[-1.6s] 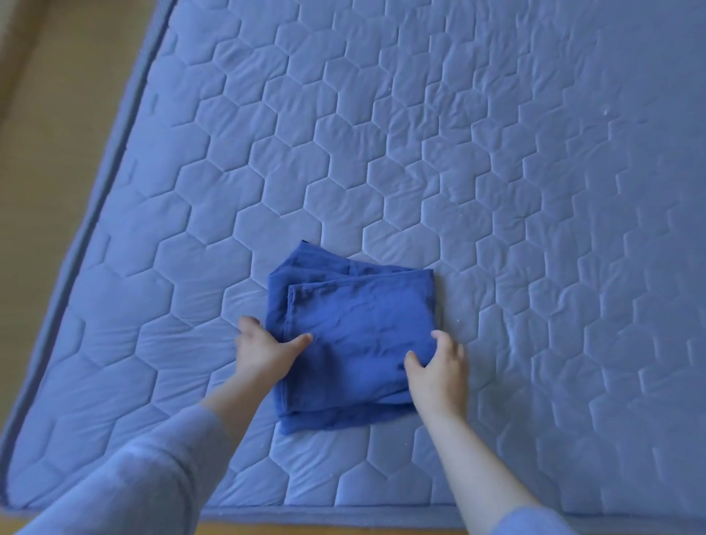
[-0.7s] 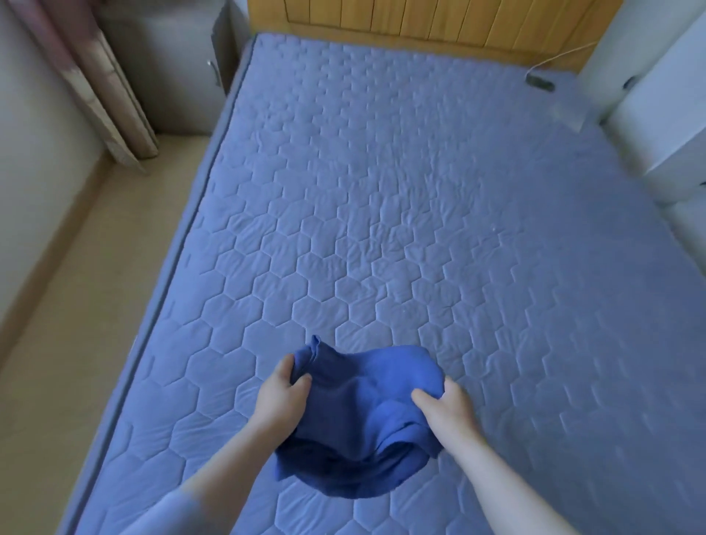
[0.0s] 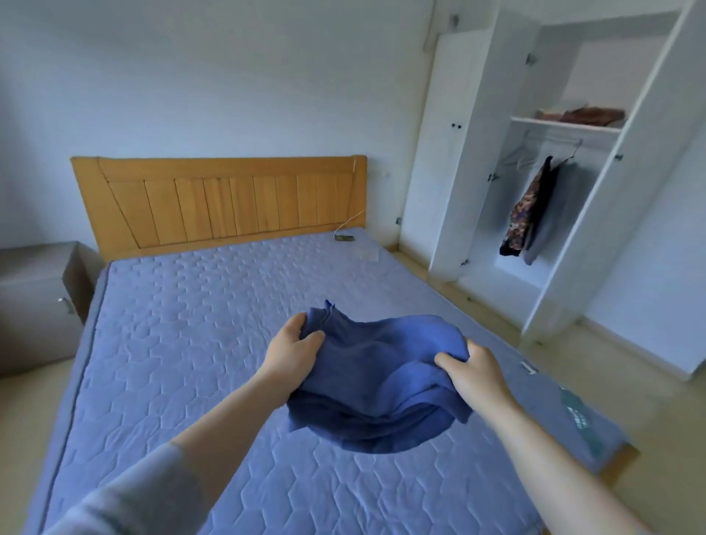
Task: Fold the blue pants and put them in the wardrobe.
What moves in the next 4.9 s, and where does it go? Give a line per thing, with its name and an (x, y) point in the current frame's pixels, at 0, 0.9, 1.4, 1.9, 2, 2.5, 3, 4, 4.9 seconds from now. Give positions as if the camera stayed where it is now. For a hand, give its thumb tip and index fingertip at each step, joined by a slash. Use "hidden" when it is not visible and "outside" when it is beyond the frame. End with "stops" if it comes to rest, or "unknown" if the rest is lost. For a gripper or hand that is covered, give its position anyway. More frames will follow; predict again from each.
blue pants: (378, 378) outside outside outside outside outside outside (625, 186) (536, 159)
left hand: (318, 332)/(327, 321) outside outside outside outside outside outside (603, 175)/(611, 168) (522, 146)/(526, 142)
right hand: (438, 357)/(440, 359) outside outside outside outside outside outside (635, 168)/(634, 167) (545, 142)/(543, 143)

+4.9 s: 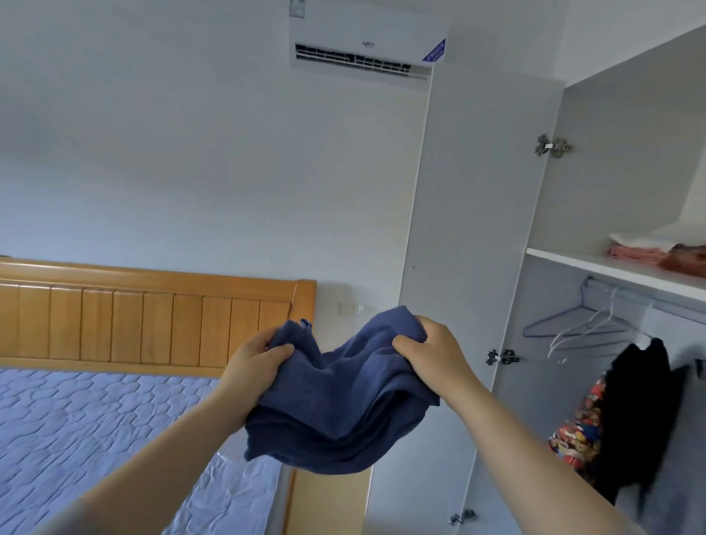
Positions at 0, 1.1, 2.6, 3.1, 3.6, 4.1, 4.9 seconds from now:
blue pants: (340, 397) (466, 297) outside outside outside outside outside
left hand: (289, 344)/(302, 334) (443, 267)/(453, 263) outside outside outside outside outside
right hand: (401, 341)/(394, 341) (506, 270)/(502, 270) outside outside outside outside outside

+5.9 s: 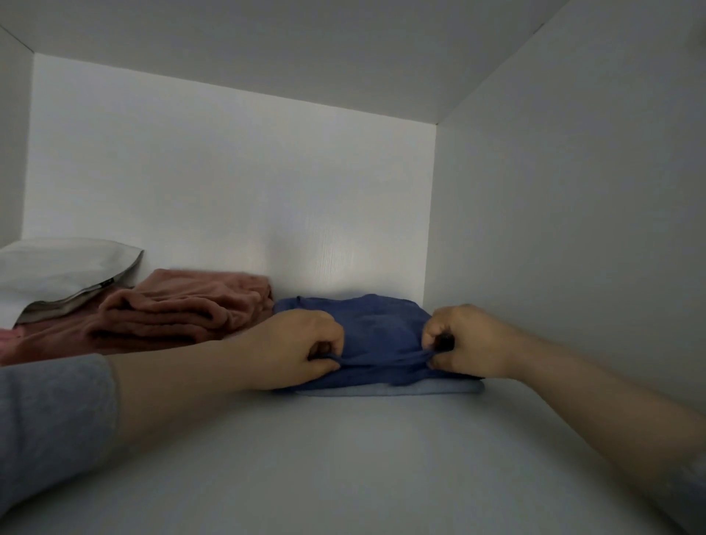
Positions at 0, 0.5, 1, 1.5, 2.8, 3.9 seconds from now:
blue pants: (370, 342) (341, 343) (345, 334) (356, 333) (344, 344) (381, 349)
left hand: (340, 358)/(333, 355) (309, 295)/(297, 311) (287, 338)/(292, 328) (310, 329)/(307, 327) (339, 326)/(326, 285) (346, 356)/(328, 346)
right hand: (428, 359)/(424, 351) (375, 373)/(357, 313) (372, 317)/(378, 339) (371, 311)/(358, 327) (408, 353)/(396, 323) (486, 347)/(470, 335)

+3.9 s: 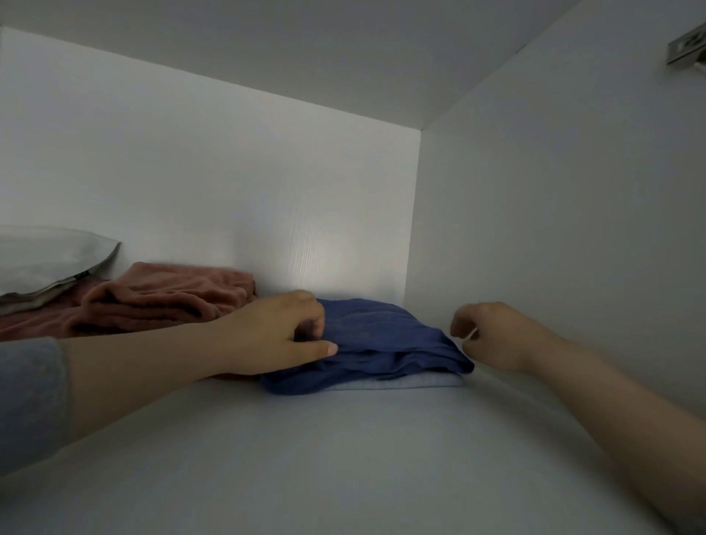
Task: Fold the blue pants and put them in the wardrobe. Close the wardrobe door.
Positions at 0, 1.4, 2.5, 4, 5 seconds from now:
blue pants: (370, 345) (358, 349) (395, 422) stops
left hand: (338, 352)/(319, 342) (331, 354)/(297, 367) unknown
right hand: (466, 344)/(451, 332) (497, 386)/(473, 383) unknown

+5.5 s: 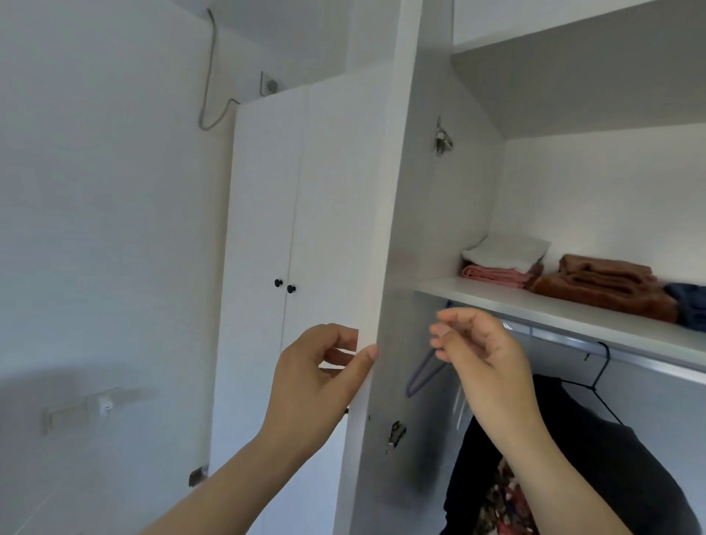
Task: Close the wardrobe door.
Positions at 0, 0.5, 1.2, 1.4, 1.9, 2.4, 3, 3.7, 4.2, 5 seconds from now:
white wardrobe door: (397, 276) (463, 287) (507, 293) (509, 292) (512, 288) (546, 302) stops
left hand: (372, 347)/(363, 347) (556, 379)/(520, 328) (627, 402)/(607, 334) (629, 398)/(607, 336) (626, 393)/(600, 339) outside outside unknown
right hand: (438, 328)/(435, 320) (606, 360)/(608, 348) outside outside outside outside unknown

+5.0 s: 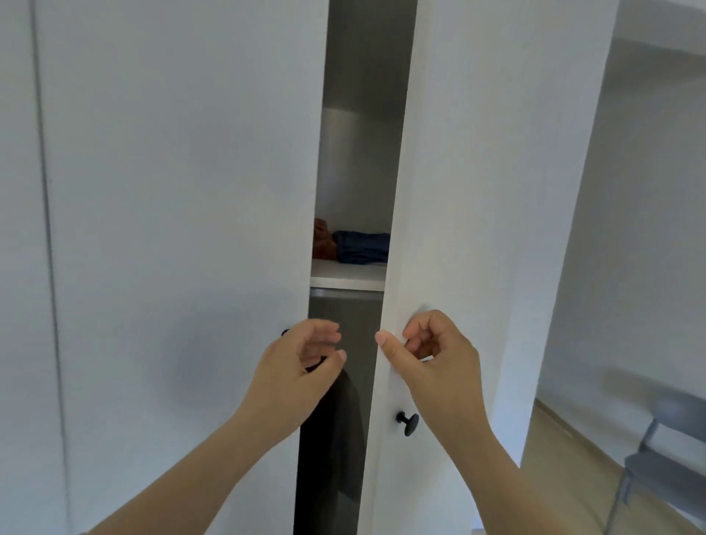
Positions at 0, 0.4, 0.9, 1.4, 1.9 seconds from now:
white wardrobe door: (458, 270) (429, 263) (426, 256) stops
left hand: (340, 350)/(343, 329) (286, 348)/(288, 331) (267, 347)/(268, 330) (265, 343)/(263, 326) (261, 342)/(260, 323)
right hand: (383, 333)/(406, 344) (324, 307)/(345, 311) (315, 306)/(326, 294) (301, 321)/(319, 284) (299, 333)/(327, 293)

